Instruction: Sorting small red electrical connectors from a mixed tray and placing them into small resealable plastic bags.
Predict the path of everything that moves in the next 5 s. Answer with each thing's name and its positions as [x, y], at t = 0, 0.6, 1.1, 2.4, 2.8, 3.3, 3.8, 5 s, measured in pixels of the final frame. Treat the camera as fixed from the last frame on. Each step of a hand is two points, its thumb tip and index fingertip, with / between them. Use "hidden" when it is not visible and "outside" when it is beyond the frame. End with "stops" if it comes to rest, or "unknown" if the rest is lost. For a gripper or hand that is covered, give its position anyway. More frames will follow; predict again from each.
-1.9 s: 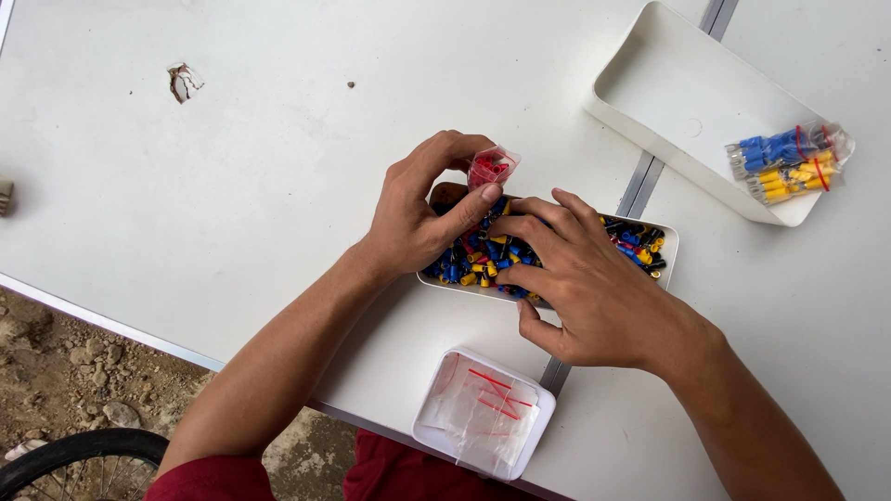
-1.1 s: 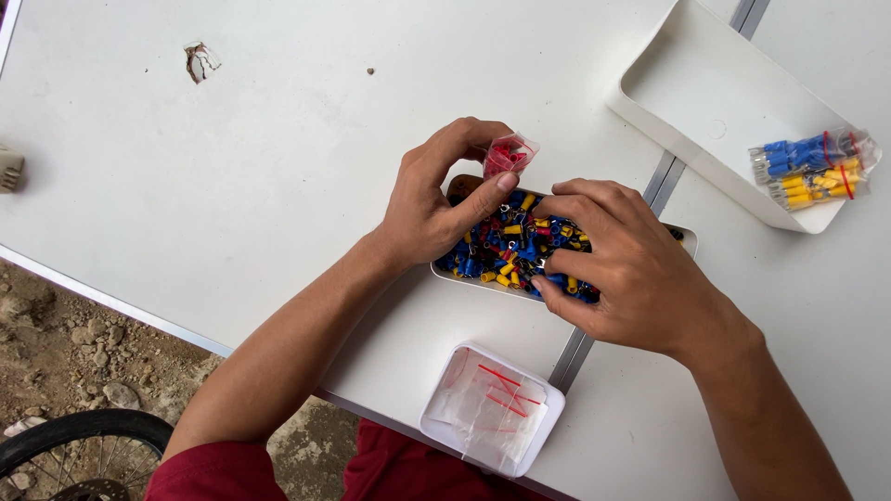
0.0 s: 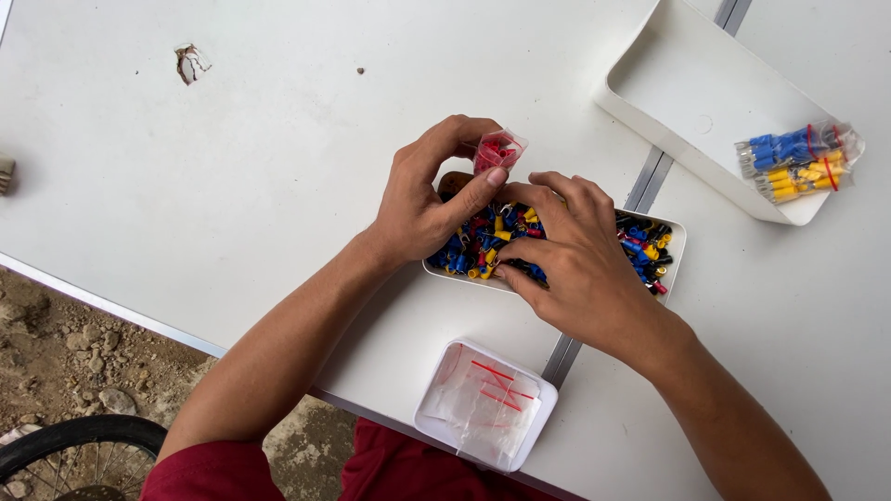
small clear bag of red connectors: [498, 152] [499, 152] [498, 151] [499, 152] [476, 127] stops
left hand: [499, 168]/[505, 141] [503, 169]/[506, 144] [501, 166]/[504, 141] [501, 170]/[506, 141] [478, 142]/[485, 118] stops
right hand: [497, 267]/[503, 261] [518, 262]/[495, 235] [508, 287]/[467, 260] [523, 267]/[490, 241] [526, 272]/[516, 254] [536, 268]/[501, 240] [538, 269]/[507, 253] [552, 263]/[517, 245]

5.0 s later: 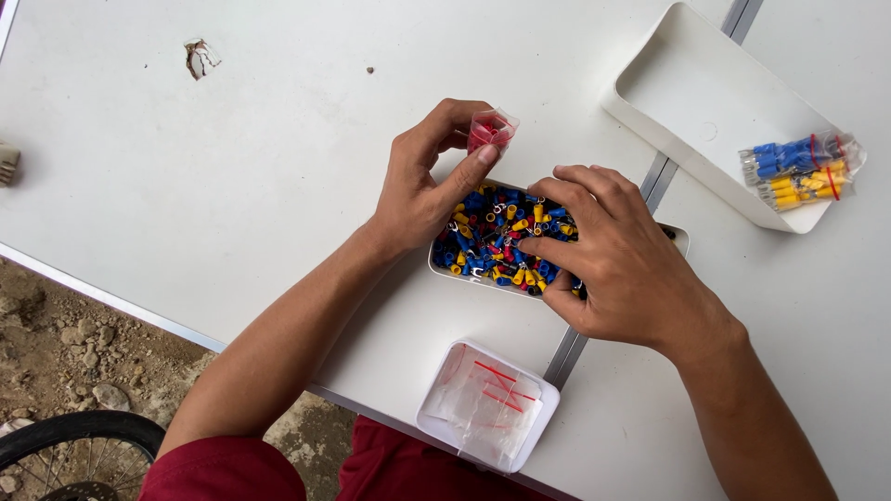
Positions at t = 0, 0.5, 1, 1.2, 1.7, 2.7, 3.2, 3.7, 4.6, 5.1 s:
right hand: [558, 266]/[524, 247] [552, 263]/[519, 231] [541, 273]/[530, 251] [547, 265]/[519, 245] [533, 272]/[499, 244] [542, 272]/[520, 244] [540, 273]/[509, 249] [549, 275]/[497, 234] [540, 275]/[506, 255] [527, 281]/[475, 229]

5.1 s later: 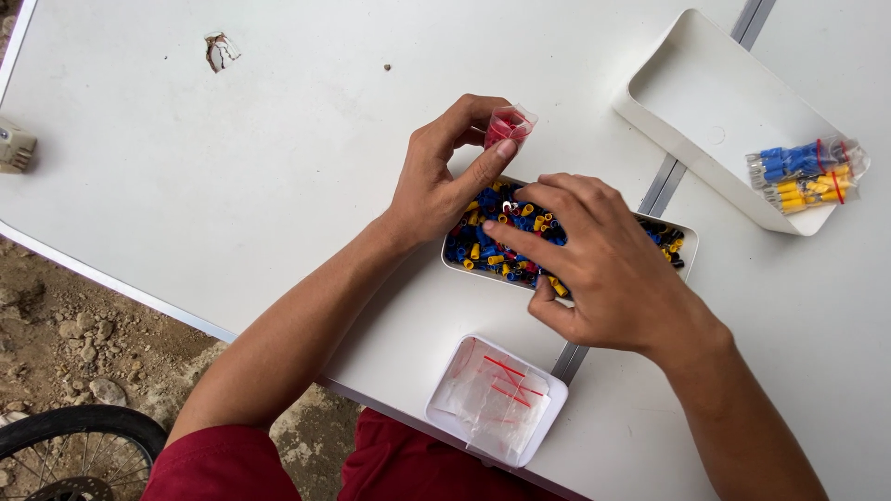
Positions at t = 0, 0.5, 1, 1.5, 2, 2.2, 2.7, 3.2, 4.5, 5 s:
small clear bag of red connectors: [508, 128] [489, 109] [489, 110] [487, 108] [490, 112] stops
left hand: [510, 140]/[520, 123] [488, 119]/[500, 104] [488, 122]/[499, 103] [485, 120]/[499, 100] [488, 124]/[501, 103] [490, 125]/[502, 101] [493, 126]/[506, 104] stops
right hand: [538, 277]/[489, 225] [508, 273]/[461, 222] [522, 253]/[474, 208] [528, 262]/[520, 248] [519, 270]/[485, 247] [528, 270]/[494, 248] [541, 273]/[505, 253] [522, 284]/[501, 266] [544, 268]/[515, 253] [540, 273]/[511, 251]

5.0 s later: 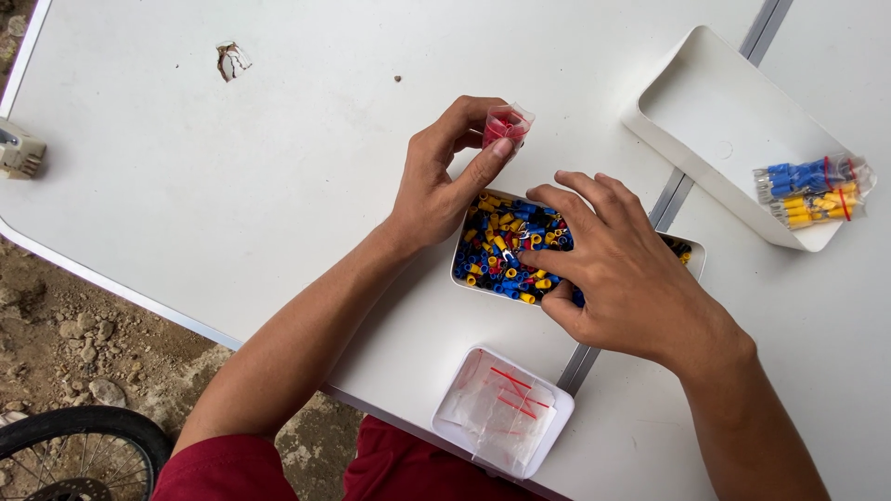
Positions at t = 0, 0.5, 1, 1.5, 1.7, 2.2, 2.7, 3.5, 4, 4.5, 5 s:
right hand: [548, 283]/[519, 261] [536, 258]/[517, 235] [526, 266]/[513, 242] [527, 266]/[497, 238] [530, 260]/[503, 230] [520, 216]/[523, 213] [525, 237]/[523, 231] [527, 246]/[517, 225] [521, 241]/[530, 242] [527, 234]/[530, 226] [518, 230]/[533, 227]

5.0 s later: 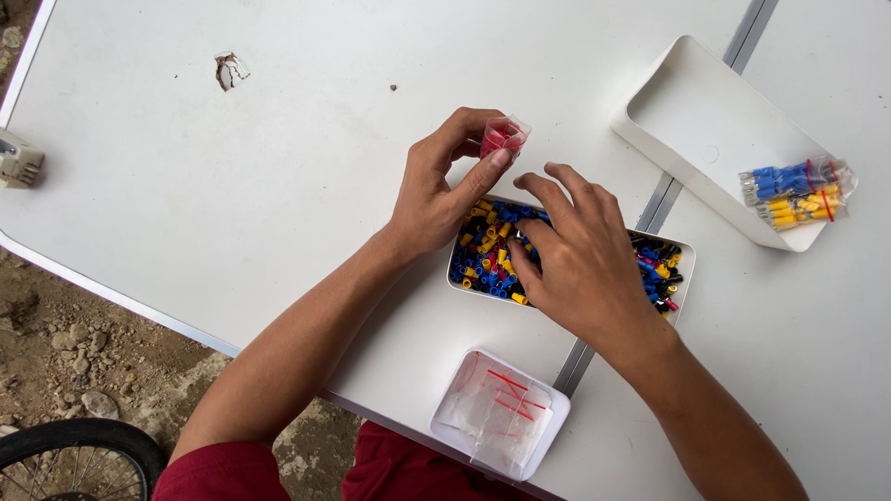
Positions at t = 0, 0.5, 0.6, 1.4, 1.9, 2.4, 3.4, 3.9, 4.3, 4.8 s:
small clear bag of red connectors: [504, 139] [504, 141] [502, 140] [498, 134] [500, 136] [544, 202] [779, 133] [766, 152] stops
small square white tray of empty zip bags: [500, 415] [500, 415] [500, 415] [500, 415] [500, 415] [500, 415] [500, 415] [500, 415] [495, 415] [540, 366]
left hand: [505, 150]/[515, 133] [505, 153]/[516, 125] [504, 153]/[515, 124] [499, 146]/[508, 126] [501, 146]/[513, 130] [544, 209]/[578, 197] [548, 213]/[558, 185] [538, 238]/[555, 213] [545, 233]/[554, 208] [559, 266]/[568, 236]
right hand: [513, 235]/[528, 231] [515, 243]/[517, 234] [515, 245]/[516, 234] [522, 250]/[530, 245] [570, 267]/[543, 262] [570, 239]/[570, 200] [832, 149]/[827, 138] [753, 196]/[762, 179] [548, 393]/[547, 387] [537, 374]/[562, 343]

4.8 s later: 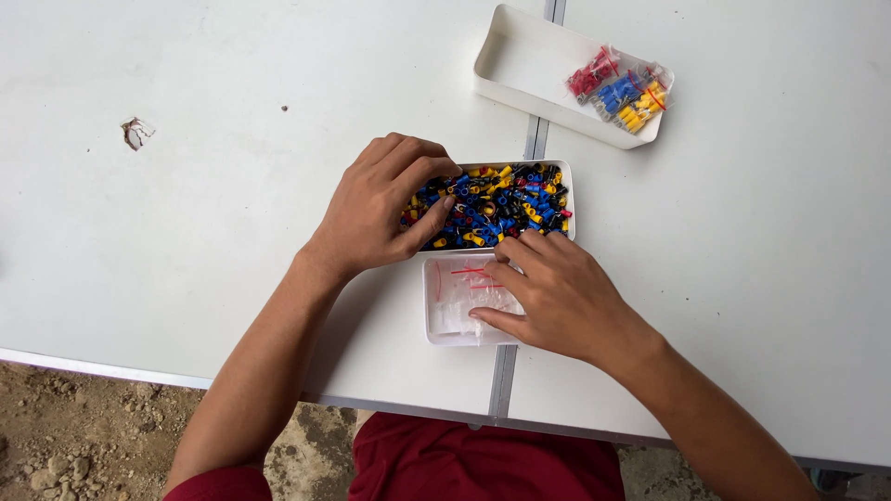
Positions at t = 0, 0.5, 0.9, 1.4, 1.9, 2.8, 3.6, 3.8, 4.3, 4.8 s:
empty clear zip bag with red seal: hidden [493, 226] [480, 193] [466, 194] [470, 200] [456, 191] [453, 167] [428, 155] [407, 148] [422, 154]
left hand: [454, 199]/[455, 174] [480, 246]/[494, 206] [465, 193]/[464, 190] [465, 199]/[468, 194] [469, 202]/[462, 206] [437, 169]/[448, 166] [468, 196]/[457, 139] [445, 181]/[432, 123] [429, 157]/[414, 121] [443, 168]/[433, 122]
right hand: [479, 308]/[492, 275] [506, 234]/[494, 235] [465, 221]/[500, 160] [464, 215]/[461, 186] [484, 196]/[488, 190] [478, 194]/[457, 192] [471, 193]/[451, 185] [452, 181]/[429, 174] [429, 170]/[398, 142] [481, 224]/[476, 220]

